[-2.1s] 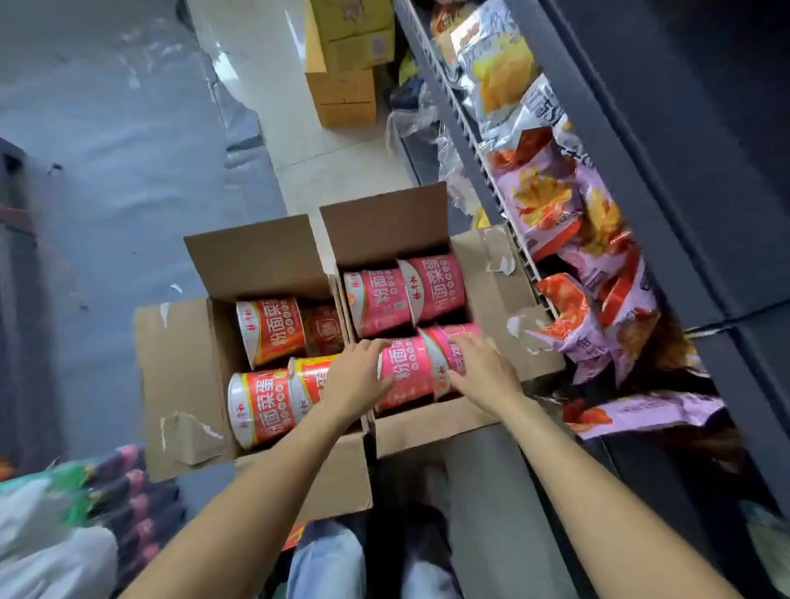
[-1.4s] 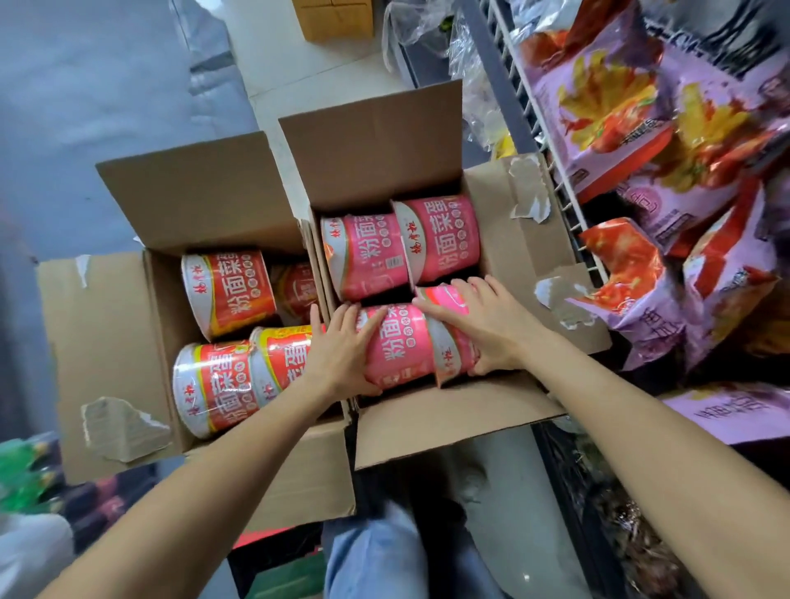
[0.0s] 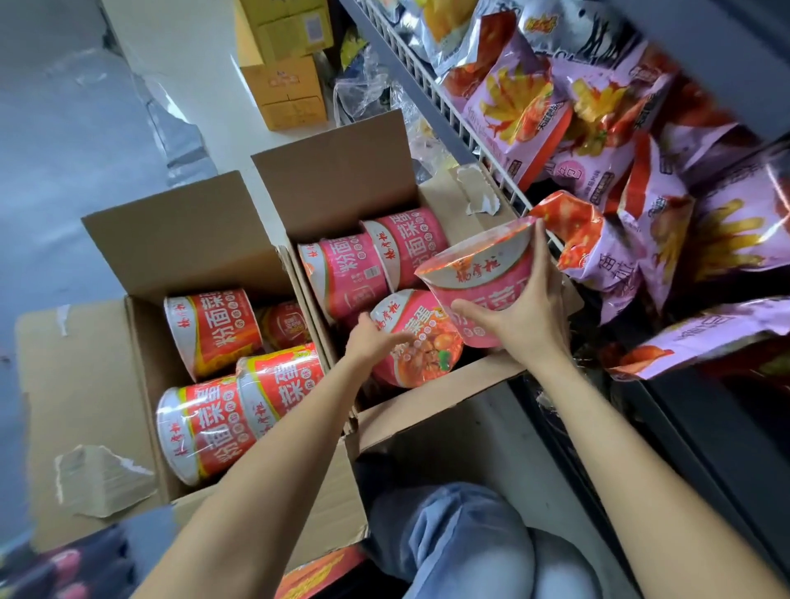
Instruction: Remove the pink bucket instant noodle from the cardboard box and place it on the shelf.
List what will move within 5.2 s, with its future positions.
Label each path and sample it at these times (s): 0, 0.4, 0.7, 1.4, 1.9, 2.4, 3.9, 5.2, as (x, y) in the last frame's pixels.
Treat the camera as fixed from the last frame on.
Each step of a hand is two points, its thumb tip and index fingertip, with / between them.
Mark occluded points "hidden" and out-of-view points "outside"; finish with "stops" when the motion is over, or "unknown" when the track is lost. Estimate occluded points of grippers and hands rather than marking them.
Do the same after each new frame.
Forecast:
pink instant noodle bucket: (484, 282) (489, 278) (502, 283) (552, 296) hidden hidden hidden hidden
pink instant noodle bucket: (413, 338) (421, 330) (434, 325) (348, 305) hidden hidden hidden hidden
pink instant noodle bucket: (406, 246) (406, 246) (406, 246) (406, 246) (406, 246) (406, 246) (402, 253) (472, 243)
pink instant noodle bucket: (343, 274) (343, 274) (343, 274) (343, 274) (343, 274) (343, 274) (350, 277) (389, 307)
left hand: (413, 329)/(372, 312) (407, 318)/(383, 301) (433, 317)/(412, 291) (308, 282)/(313, 270) unknown
right hand: (451, 302)/(540, 218) (458, 312)/(543, 213) (469, 317)/(560, 225) (501, 313)/(659, 220) unknown

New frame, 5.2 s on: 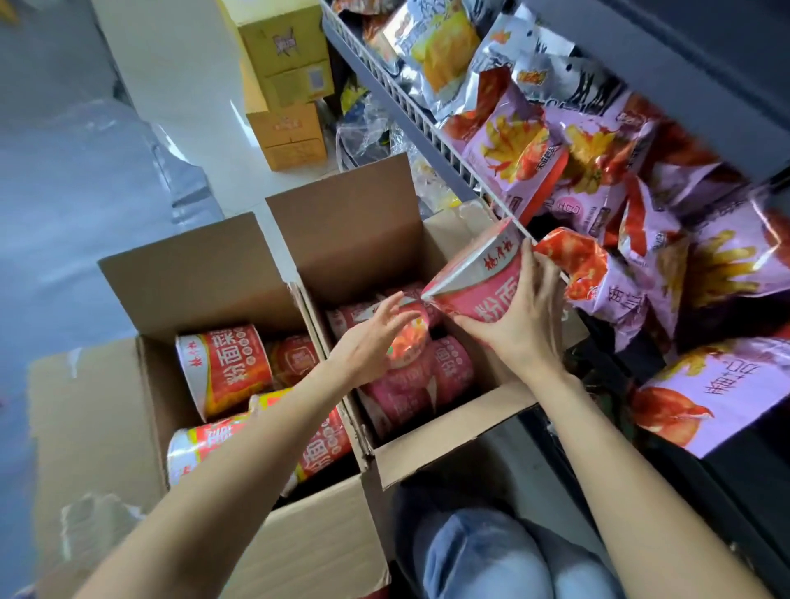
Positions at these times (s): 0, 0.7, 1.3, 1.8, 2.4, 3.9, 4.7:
pink instant noodle bucket: (479, 277) (484, 279) (582, 288) hidden outside hidden hidden
pink instant noodle bucket: (397, 340) (441, 359) (346, 301) hidden hidden hidden hidden
left hand: (387, 351)/(416, 308) (426, 338)/(416, 321) (294, 296)/(278, 265) outside outside (376, 351)/(369, 320) (407, 377)/(386, 340)
right hand: (453, 315)/(528, 237) (458, 301)/(528, 225) (595, 320)/(674, 231) unknown

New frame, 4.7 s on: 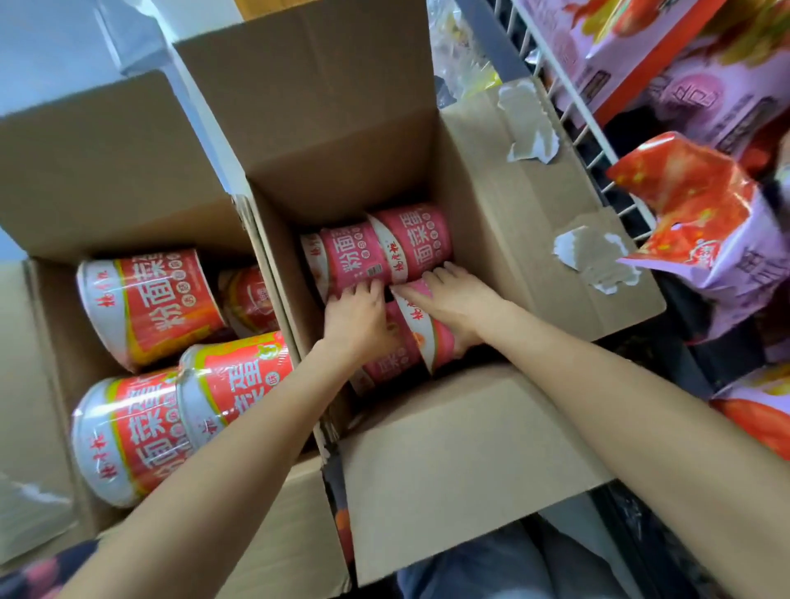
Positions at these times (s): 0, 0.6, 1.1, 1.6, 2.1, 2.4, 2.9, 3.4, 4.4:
pink instant noodle bucket: (434, 321) (443, 182) (554, 136) (523, 141) (524, 160) (533, 155) (546, 148) hidden hidden
pink instant noodle bucket: (383, 346) (393, 336) (410, 330) (363, 238) (379, 236) (384, 244) (422, 266) hidden hidden
left hand: (399, 332)/(377, 281) (386, 361)/(388, 293) (402, 370)/(412, 280) (356, 255)/(395, 191) (400, 307)/(411, 186) (413, 225)/(405, 164) (416, 256)/(400, 246) (153, 333)/(228, 228) unknown
right hand: (442, 333)/(396, 276) (431, 262)/(512, 130) (511, 242)/(656, 98) (482, 237)/(628, 96) (485, 248)/(625, 115) (489, 242)/(631, 114) (499, 235)/(640, 110) unknown

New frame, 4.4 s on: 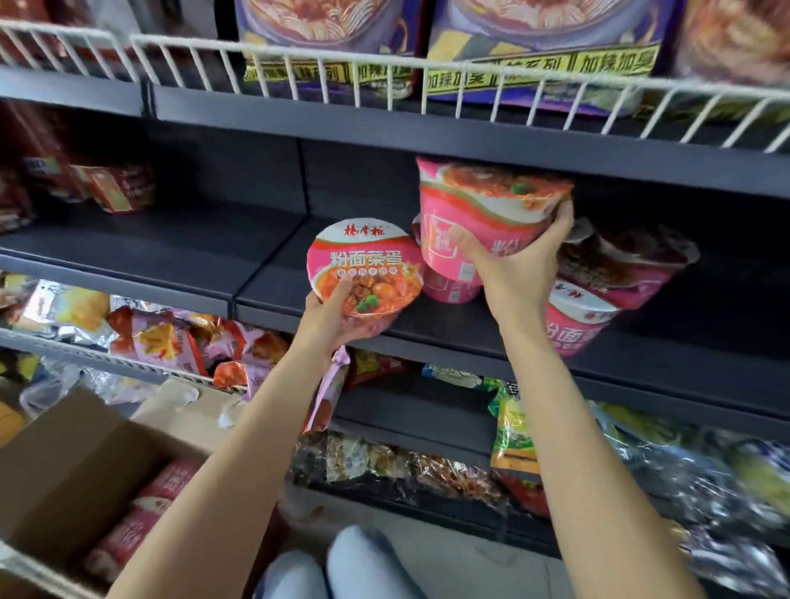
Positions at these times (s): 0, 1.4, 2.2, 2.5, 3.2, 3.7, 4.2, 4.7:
pink instant noodle bucket: (489, 220) (591, 239) hidden hidden hidden hidden hidden (582, 241)
pink instant noodle bucket: (365, 274) (466, 209) hidden hidden hidden hidden (476, 203) (476, 203)
pink instant noodle bucket: (170, 485) (170, 485) (170, 485) (152, 493) (164, 490) (118, 430) (264, 317) (364, 262)
pink instant noodle bucket: (123, 540) (123, 540) (123, 540) (120, 535) (127, 550) (84, 515) (67, 368) (269, 245)
left hand: (352, 271)/(343, 281) (483, 258)/(453, 220) (95, 548)/(102, 527) (129, 514)/(105, 504) (147, 547)/(113, 512) (128, 526)/(83, 471) (123, 405)/(84, 337) (243, 292)/(309, 248)
right hand: (453, 231)/(558, 194) (569, 295)/(603, 258) (161, 466)/(149, 463) (159, 477)/(134, 468) (162, 504)/(123, 485) (139, 477)/(132, 381) (239, 371)/(314, 281) (364, 311)/(411, 264)

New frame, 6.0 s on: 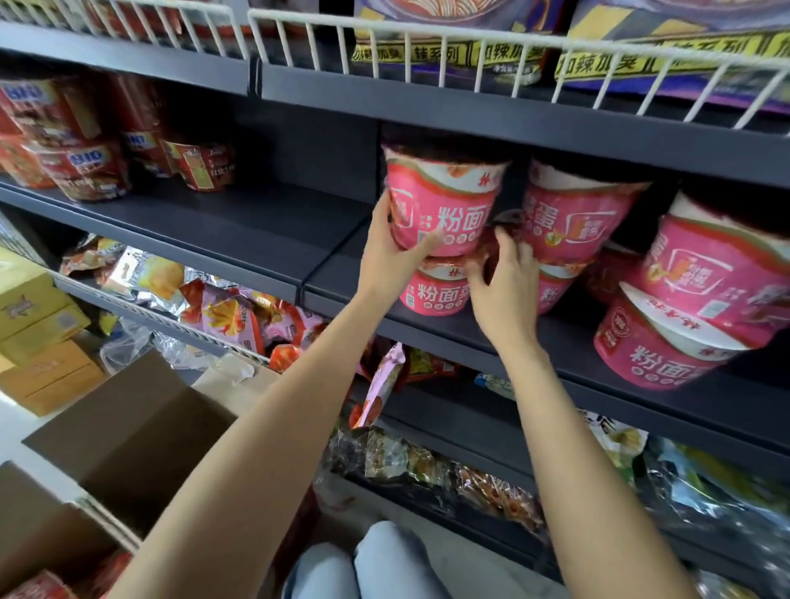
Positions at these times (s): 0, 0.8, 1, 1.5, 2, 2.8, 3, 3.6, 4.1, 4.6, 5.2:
pink instant noodle bucket: (667, 341) (667, 341) (667, 341) (667, 341) (667, 341) (667, 341) (667, 341) (667, 341) (667, 341) (661, 340) (717, 356)
pink instant noodle bucket: (439, 284) (435, 236) (443, 227) stops
pink instant noodle bucket: (442, 198) (455, 172) stops
pink instant noodle bucket: hidden hidden hidden (190, 474) (228, 483) (187, 470) (163, 450) (328, 257) (477, 274) (470, 274) (559, 307)
left hand: (443, 234)/(397, 192) (390, 263)/(389, 224) (306, 347)/(307, 319) (130, 515)/(107, 491) (134, 522)/(100, 506) (150, 516)/(103, 497) (158, 475)/(105, 467) (346, 297)/(275, 228) (490, 309)/(435, 240) (474, 309)/(417, 238) (533, 342)/(475, 267)
right hand: (469, 258)/(499, 223) (438, 261)/(454, 211) (385, 295)/(390, 259) (183, 447)/(171, 441) (226, 505)/(196, 485) (204, 497)/(183, 454) (170, 477)/(181, 413) (340, 292)/(376, 249) (488, 303)/(529, 264) (652, 341)/(675, 335) (518, 352)/(639, 277)

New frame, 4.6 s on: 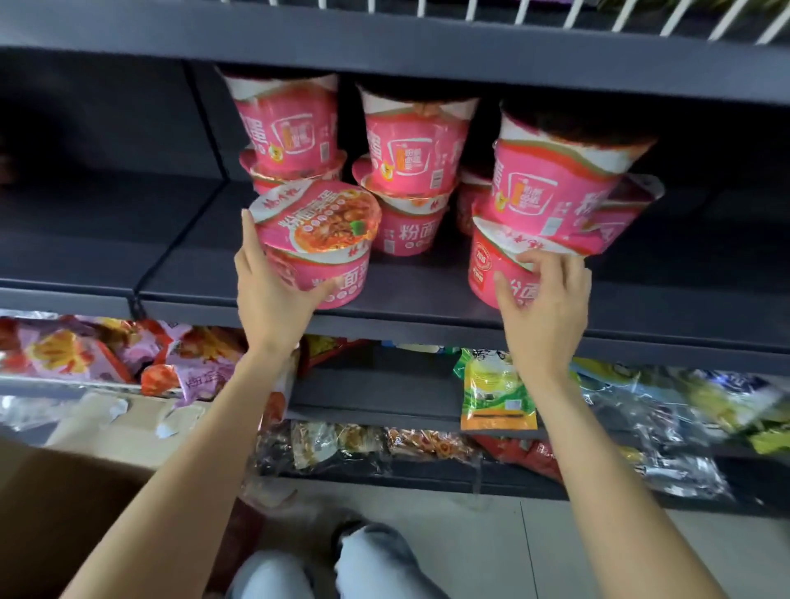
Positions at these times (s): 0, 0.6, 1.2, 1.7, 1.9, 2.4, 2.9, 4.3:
pink instant noodle bucket: (515, 267) (550, 273) (535, 268) (549, 268) (548, 273) (515, 290) hidden hidden
pink instant noodle bucket: (317, 241) (394, 260) outside (772, 219) stops
pink instant noodle bucket: (192, 535) (192, 535) (192, 535) (192, 535) (192, 535) (192, 535) (192, 535) outside
left hand: (338, 278)/(250, 211) (383, 302)/(310, 233) (582, 272)/(472, 228) (577, 273)/(493, 239) (548, 279)/(491, 240) (221, 497)/(232, 467) outside outside
right hand: (506, 270)/(524, 259) (371, 317)/(475, 209) (732, 293)/outside (622, 277)/(625, 238) (570, 288)/(609, 236) (297, 440)/(284, 439) (71, 539)/(47, 538) (16, 578)/(19, 451)

